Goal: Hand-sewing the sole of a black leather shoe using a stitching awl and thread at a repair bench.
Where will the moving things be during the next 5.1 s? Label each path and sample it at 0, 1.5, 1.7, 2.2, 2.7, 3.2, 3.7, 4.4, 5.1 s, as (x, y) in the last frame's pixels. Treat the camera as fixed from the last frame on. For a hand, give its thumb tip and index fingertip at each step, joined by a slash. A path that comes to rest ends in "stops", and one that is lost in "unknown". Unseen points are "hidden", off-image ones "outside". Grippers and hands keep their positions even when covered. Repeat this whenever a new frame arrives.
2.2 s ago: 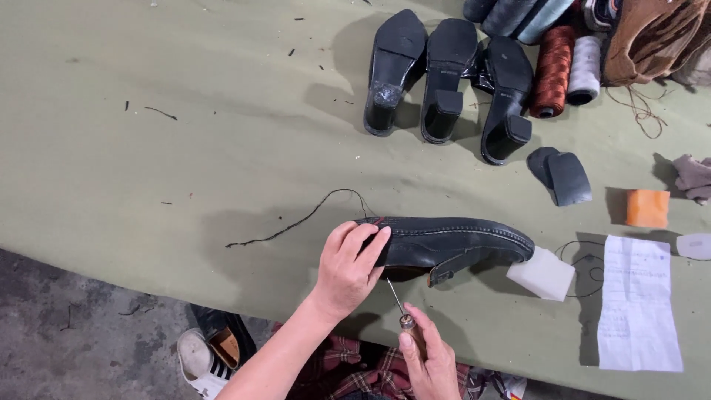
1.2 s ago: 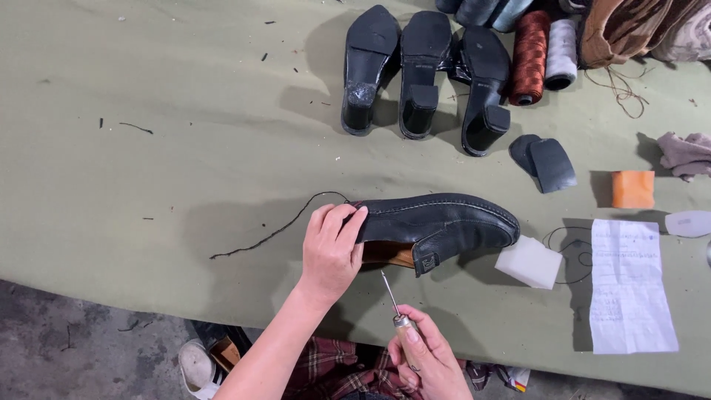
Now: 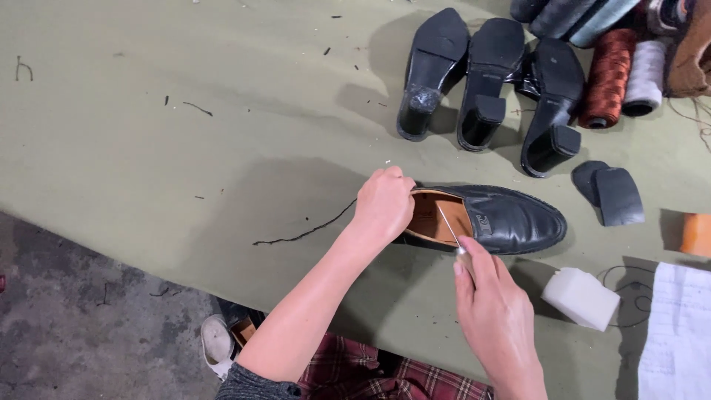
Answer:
wooden-handled stitching awl: (462, 252) (434, 223) (433, 223) (434, 223) (435, 221) (434, 223) (431, 223) (436, 214) (432, 207)
right hand: (462, 269)/(466, 240) (432, 235)/(442, 222) (433, 235)/(442, 220) (434, 236)/(443, 221) (433, 235)/(443, 221) (434, 235)/(444, 219) (429, 236)/(440, 219) (438, 232)/(439, 216) (435, 226)/(436, 223)

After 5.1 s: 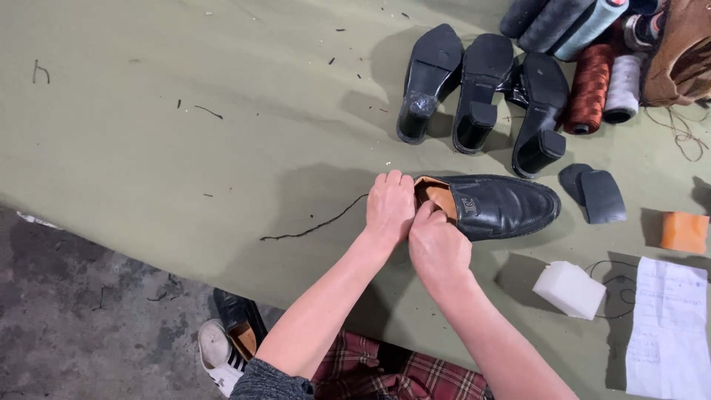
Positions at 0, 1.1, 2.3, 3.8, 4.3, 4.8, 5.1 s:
black leather loafer: (467, 207) (470, 218) (472, 247) (472, 233) stops
wooden-handled stitching awl: (429, 203) (434, 217) (432, 270) (430, 261) (427, 252) (429, 250) (432, 253)
left hand: (404, 192)/(404, 194) (410, 192)/(411, 199) (413, 236)/(422, 238) (409, 216)/(420, 216) (401, 218)/(412, 213) (407, 213)/(413, 215) (412, 215)/(418, 217)
right hand: (432, 221)/(433, 219) (429, 224)/(438, 213) (426, 278)/(441, 264) (436, 267)/(431, 262) (427, 260)/(426, 251) (427, 259)/(430, 248) (428, 264)/(440, 247)

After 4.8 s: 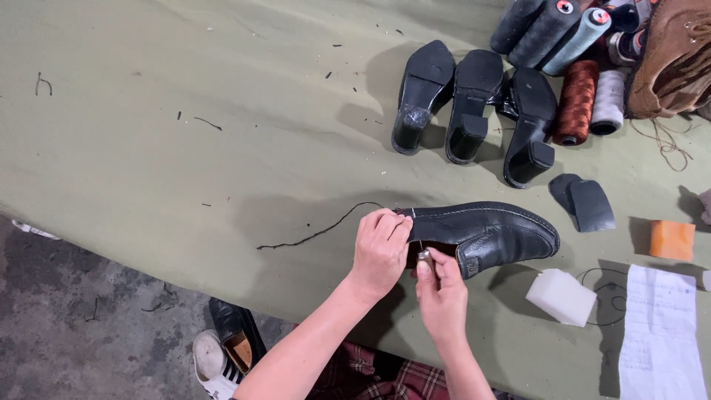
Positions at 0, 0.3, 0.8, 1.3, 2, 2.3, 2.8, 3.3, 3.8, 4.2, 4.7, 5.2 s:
long black sewing thread: (336, 223) (336, 223) (336, 223) (336, 223) (336, 223) (333, 226) (335, 227) (311, 238) (279, 247) (268, 247) (276, 247) (285, 246)
left hand: (402, 220)/(408, 222) (407, 221)/(413, 223) (401, 231)/(412, 222) (408, 240)/(415, 224) (403, 223)/(415, 220) (412, 211)/(415, 225) (408, 220)/(409, 225) (396, 220)/(402, 232) (400, 208)/(406, 220) (406, 199)/(414, 203) (427, 205)/(432, 213) (398, 219)/(402, 233)
right hand: (423, 265)/(426, 254) (424, 270)/(435, 253) (427, 270)/(422, 272) (425, 276)/(432, 261) stops

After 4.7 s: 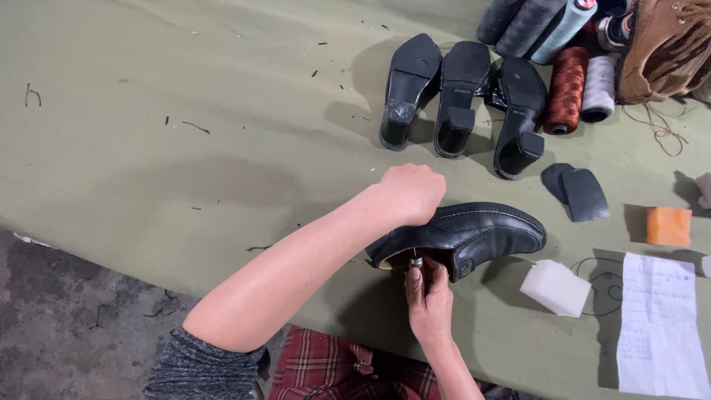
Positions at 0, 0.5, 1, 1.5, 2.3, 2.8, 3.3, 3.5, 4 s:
long black sewing thread: (261, 248) (271, 246) (256, 249) (264, 248) (305, 234) (393, 224) (394, 220) (372, 224) (314, 235)
left hand: (414, 200)/(420, 208) (385, 215)/(390, 229) (393, 218)/(395, 224) (398, 212)/(399, 219) (388, 219)/(393, 233) (392, 214)/(387, 203) (412, 213)/(414, 188) (416, 213)/(425, 198) (390, 222)/(384, 241)

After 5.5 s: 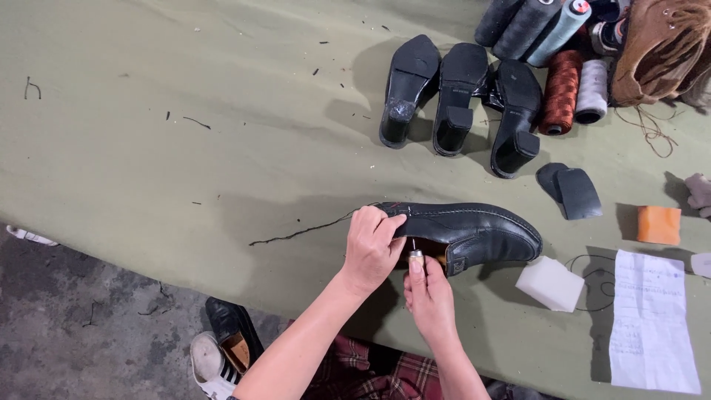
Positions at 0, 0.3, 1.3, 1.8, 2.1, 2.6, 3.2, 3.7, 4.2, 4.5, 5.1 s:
black leather loafer: (450, 232) (448, 235) (450, 237) (451, 237) (451, 238) (450, 233) (451, 220) (451, 216) (454, 211) (453, 212) (450, 219)
wooden-handled stitching awl: (416, 256) (414, 260) (414, 263) (416, 265) (414, 269) (417, 268) (421, 231) (426, 220) (422, 210) (422, 217) (426, 226)
left hand: (390, 222)/(400, 219) (391, 223)/(400, 221) (387, 228)/(400, 222) (386, 228)/(400, 221) (388, 227)/(401, 221) (390, 217)/(405, 208) (390, 194)/(403, 189) (380, 195)/(399, 194) stops
right hand: (412, 261)/(404, 269) (415, 265)/(410, 278) (410, 272)/(402, 278) (413, 278)/(421, 267) (409, 274)/(407, 290) (412, 280)/(414, 272) (425, 250)/(430, 234) (432, 242)/(428, 222) (430, 228)/(425, 211) (430, 235)/(430, 220) (434, 248)/(441, 230)

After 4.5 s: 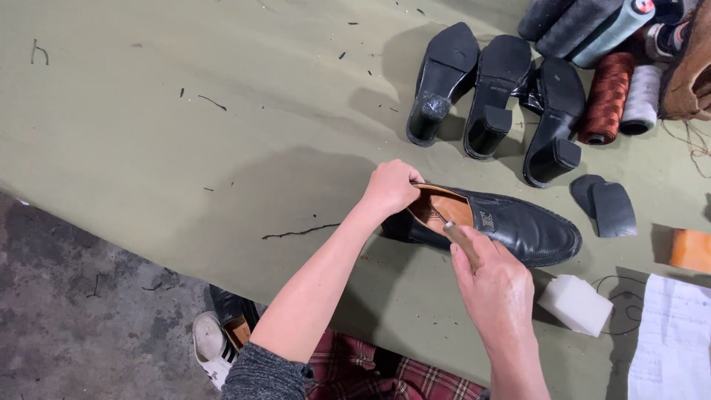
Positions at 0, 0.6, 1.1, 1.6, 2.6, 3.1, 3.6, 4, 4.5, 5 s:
wooden-handled stitching awl: (451, 228) (455, 238) (457, 238) (544, 250) (471, 203) stops
long black sewing thread: (317, 228) (317, 228) (317, 228) (317, 228) (317, 228) (295, 226) stops
left hand: (402, 192)/(420, 199) (407, 192)/(424, 195) (402, 199)/(420, 190) (404, 199)/(420, 191) (418, 192)/(426, 187) (409, 191)/(416, 186) (406, 191)/(415, 193) (399, 188)/(409, 191) (391, 185)/(401, 186) (388, 188)/(399, 189)
right hand: (459, 248)/(460, 232) (463, 262)/(472, 244) (460, 262)/(470, 243) (540, 288)/(549, 247) (461, 219)/(469, 211) (463, 218)/(471, 220) (462, 219)/(468, 210) (463, 219)/(470, 209) (463, 218)/(470, 208) (462, 219)/(470, 214)

